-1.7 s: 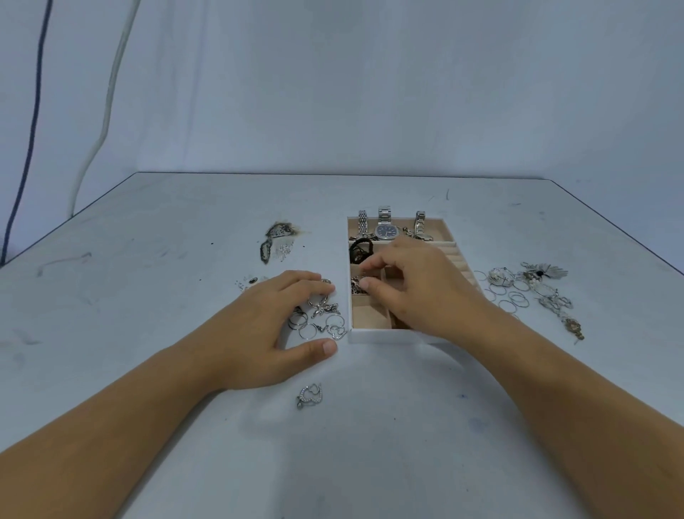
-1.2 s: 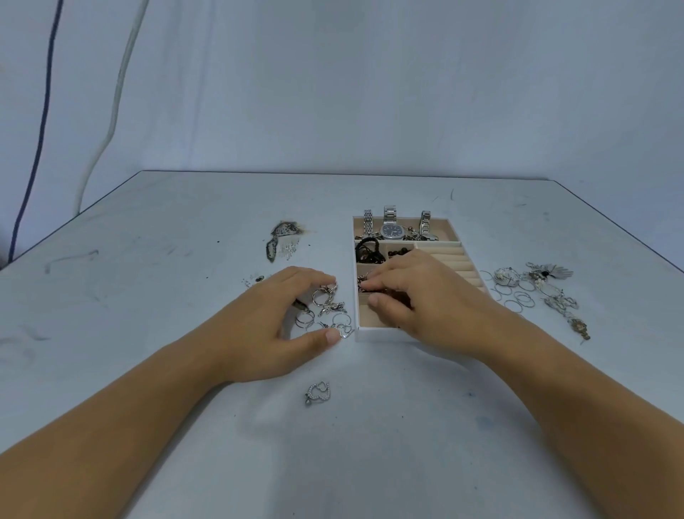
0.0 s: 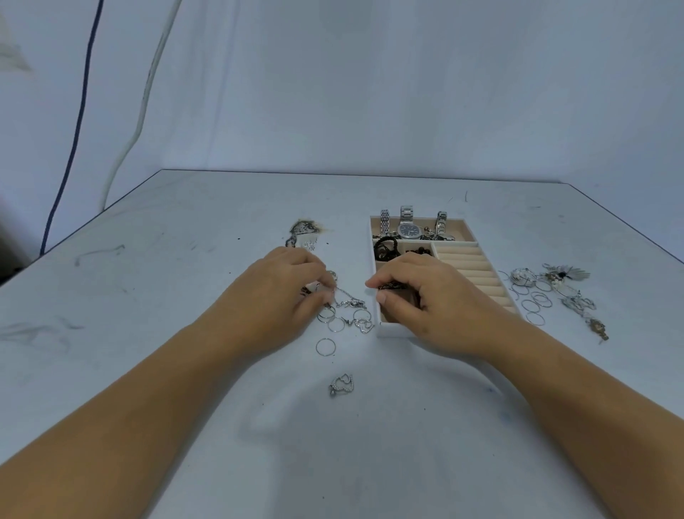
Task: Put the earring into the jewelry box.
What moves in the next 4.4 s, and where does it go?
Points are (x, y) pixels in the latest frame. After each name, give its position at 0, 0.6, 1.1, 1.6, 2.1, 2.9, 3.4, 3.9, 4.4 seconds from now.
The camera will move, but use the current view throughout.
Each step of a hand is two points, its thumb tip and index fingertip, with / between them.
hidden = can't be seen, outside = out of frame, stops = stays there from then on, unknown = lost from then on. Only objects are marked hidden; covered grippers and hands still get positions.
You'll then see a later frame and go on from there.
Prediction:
thin silver chain necklace: (346, 299) (353, 292) (314, 241) (311, 269) (301, 263) (355, 256) (423, 237) (447, 167) (435, 222)
small silver earring: (362, 324) (362, 324) (362, 324) hidden hidden (423, 270) (452, 248) (456, 248) (459, 251)
left hand: (330, 290)/(334, 284) (347, 277)/(351, 279) (314, 219)/(318, 210) (310, 263)/(321, 250) (298, 251)/(310, 238) (354, 253)/(362, 232) (422, 231)/(428, 218) (455, 146)/(455, 131) (432, 217)/(436, 204)
right hand: (379, 292)/(365, 284) (379, 292)/(366, 284) (379, 291)/(367, 285) (342, 319)/(342, 313) (354, 292)/(350, 297) (427, 267)/(428, 263) (467, 243)/(460, 238) (473, 239)/(466, 234) (474, 242)/(467, 237)

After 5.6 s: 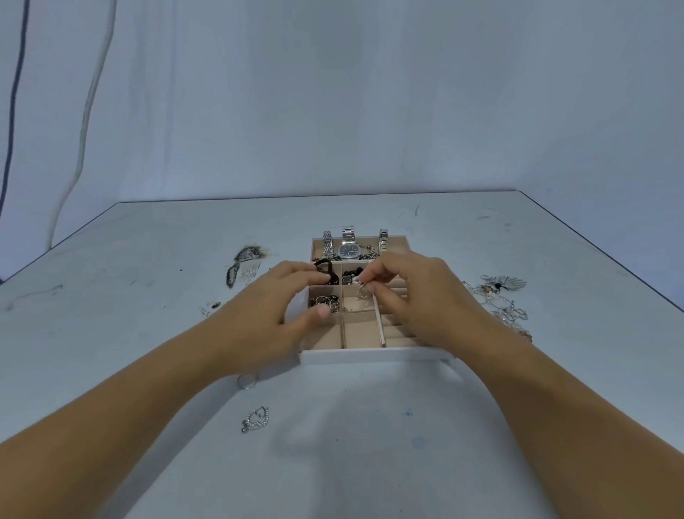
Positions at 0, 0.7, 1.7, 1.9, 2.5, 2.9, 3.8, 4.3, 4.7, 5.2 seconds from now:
small silver earring: (363, 290) (351, 306) hidden hidden hidden hidden hidden (358, 307) (358, 307) hidden
thin wire hoop earring: hidden hidden (461, 289) (461, 289) (465, 286) (473, 264) (464, 276) (352, 269) (340, 290) (369, 300)
thin wire hoop earring: (501, 302) (501, 302) (501, 302) (501, 302) (501, 302) (499, 299) (502, 304) (438, 283) (380, 283) (397, 284)
left hand: (331, 303)/(334, 274) (330, 325)/(335, 288) (448, 278)/(465, 269) (455, 279)/(468, 279) (462, 269)/(464, 274) (463, 253)/(469, 257) (455, 266)/(460, 271) (348, 263)/(354, 266) (336, 283)/(341, 287) (368, 299)/(371, 299)
right hand: (369, 282)/(358, 278) (356, 293)/(350, 297) (528, 313)/(516, 294) (528, 313)/(514, 298) (519, 295)/(510, 286) (496, 296)/(497, 290) (499, 298)/(507, 300) (437, 274)/(438, 266) (386, 273)/(380, 268) (402, 273)/(395, 262)

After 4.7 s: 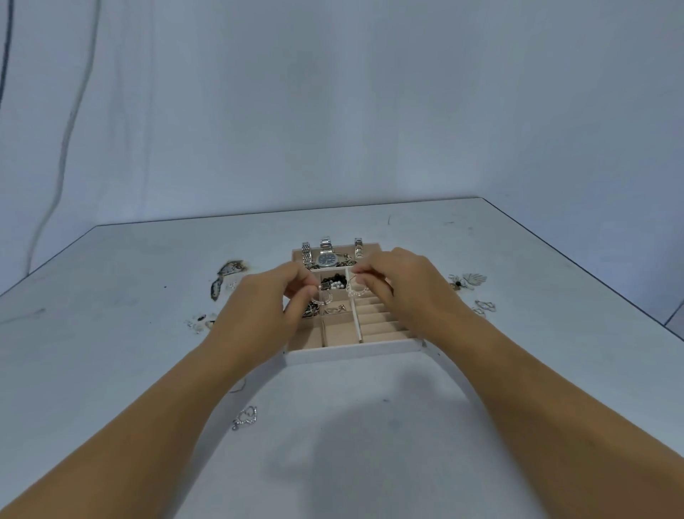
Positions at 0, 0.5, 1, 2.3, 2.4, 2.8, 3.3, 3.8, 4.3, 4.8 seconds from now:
thin wire hoop earring: (318, 293) (347, 302) hidden hidden hidden hidden hidden hidden hidden hidden
thin wire hoop earring: (356, 286) (372, 286) (342, 296) hidden hidden hidden hidden hidden hidden hidden
gold dangling earring: (454, 286) (454, 286) (454, 286) (454, 286) (454, 286) (454, 285) (454, 269) (445, 262) (398, 265) (303, 275)
gold dangling earring: (486, 328) (486, 328) (486, 328) (486, 328) (486, 328) (486, 328) (486, 328) (482, 326) (467, 308) (383, 260)
left hand: (315, 288)/(320, 290) (345, 301)/(349, 302) (328, 324)/(319, 280) (425, 307)/(419, 274) (444, 293)/(441, 266) (460, 276)/(455, 273) (456, 263)/(451, 264) (442, 253)/(445, 254) (396, 259)/(398, 262) (307, 265)/(308, 266)
right hand: (360, 276)/(354, 272) (375, 275)/(368, 266) (347, 283)/(341, 279) (488, 297)/(471, 280) (490, 302)/(472, 286) (489, 302)/(474, 289) (493, 300)/(479, 289) (484, 326)/(476, 321) (473, 300)/(464, 297) (385, 249)/(371, 253)

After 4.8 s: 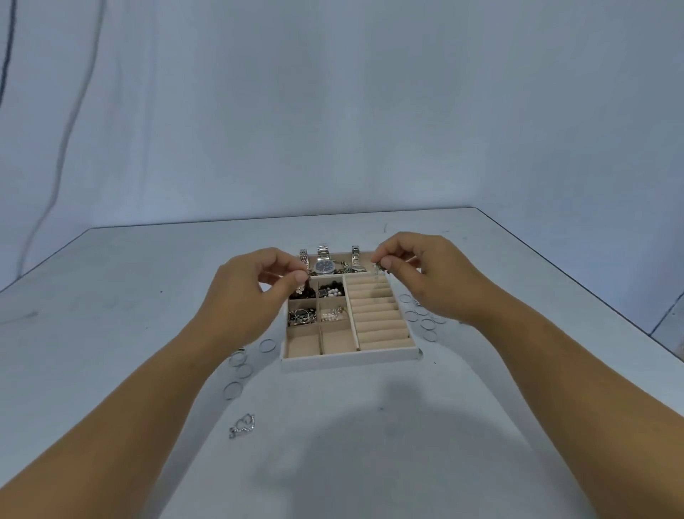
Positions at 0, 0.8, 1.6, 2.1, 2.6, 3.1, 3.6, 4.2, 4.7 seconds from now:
gold dangling earring: (302, 282) (341, 312) hidden hidden hidden hidden hidden hidden hidden
gold dangling earring: (381, 269) (360, 283) (329, 309) hidden hidden hidden hidden hidden hidden
silver drop earring: (469, 321) (469, 321) (469, 321) (469, 321) (469, 321) (469, 321) (469, 321) (455, 312) (348, 297)
silver drop earring: (479, 314) (479, 314) (479, 314) (479, 314) (479, 314) (479, 314) (481, 315) (475, 315) (396, 302)
left hand: (306, 273)/(307, 273) (339, 303)/(341, 303) (315, 342)/(310, 292) (313, 343)/(307, 291) (313, 342)/(308, 291) (388, 340)/(382, 301) (469, 314)/(466, 304) (452, 295)/(453, 298) (343, 287)/(352, 283)
right hand: (383, 258)/(370, 262) (366, 275)/(354, 271) (330, 301)/(325, 296) (345, 306)/(334, 283) (357, 324)/(353, 290) (478, 337)/(468, 306) (493, 317)/(485, 315) (478, 316)/(477, 316) (403, 293)/(398, 293)

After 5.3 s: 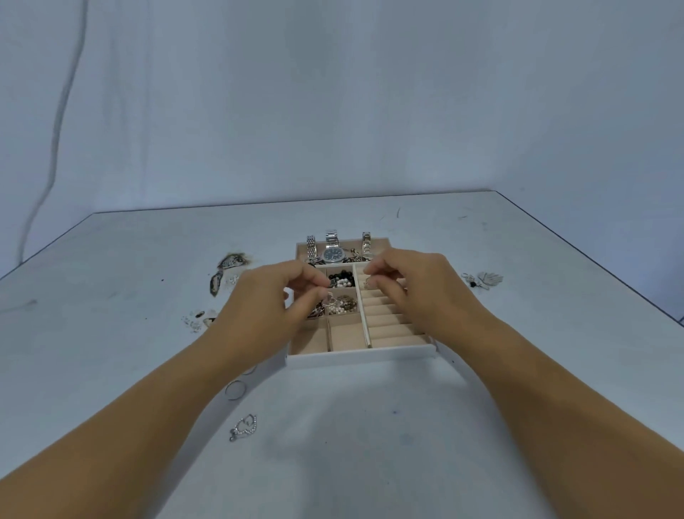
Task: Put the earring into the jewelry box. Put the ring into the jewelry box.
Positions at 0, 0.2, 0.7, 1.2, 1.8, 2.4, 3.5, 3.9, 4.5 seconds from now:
silver drop earring: (369, 281) (369, 282) (361, 290) (338, 300) hidden hidden hidden hidden hidden
chunky silver ring: hidden hidden hidden hidden hidden hidden (251, 311) (251, 303) (187, 313)
left hand: (327, 288)/(332, 286) (335, 295)/(344, 293) (327, 338)/(315, 278) (322, 341)/(311, 282) (322, 341)/(311, 280) (297, 291)/(305, 272) (246, 312)/(249, 316) (258, 301)/(250, 312) (187, 318)/(188, 317)
right hand: (373, 275)/(365, 270) (373, 279)/(366, 273) (363, 287)/(363, 286) (342, 285)/(337, 286) (354, 296)/(349, 267) (364, 317)/(357, 286) (364, 319)/(355, 290) (363, 318)/(355, 291) (266, 325)/(261, 310)

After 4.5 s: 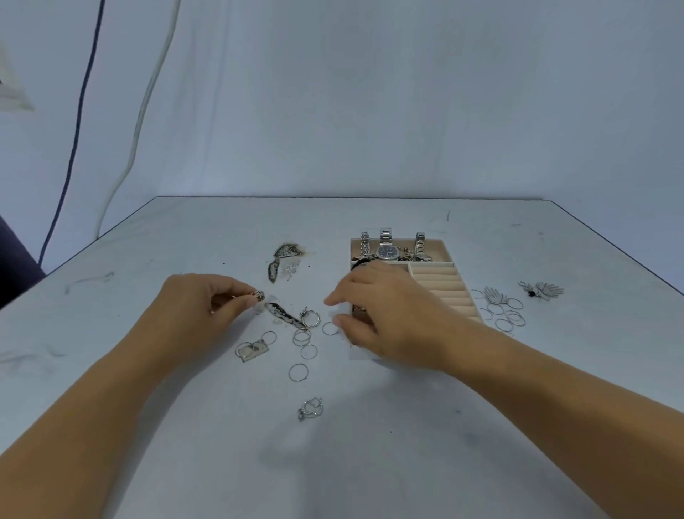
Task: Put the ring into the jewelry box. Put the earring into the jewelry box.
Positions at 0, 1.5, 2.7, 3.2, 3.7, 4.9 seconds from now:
chunky silver ring: (259, 295) (420, 265) (431, 269) (431, 269) (431, 269) hidden
silver band ring: (310, 318) (460, 262) (450, 265) (446, 269) (456, 269) hidden
left hand: (257, 300)/(261, 299) (422, 259)/(423, 256) (428, 307)/(412, 265) (423, 311)/(411, 271) (428, 310)/(411, 270) (504, 279)/(502, 282)
right hand: (334, 314)/(326, 300) (464, 261)/(458, 252) (446, 263)/(442, 255) (443, 266)/(434, 265) (523, 263)/(507, 254) (542, 328)/(533, 303)

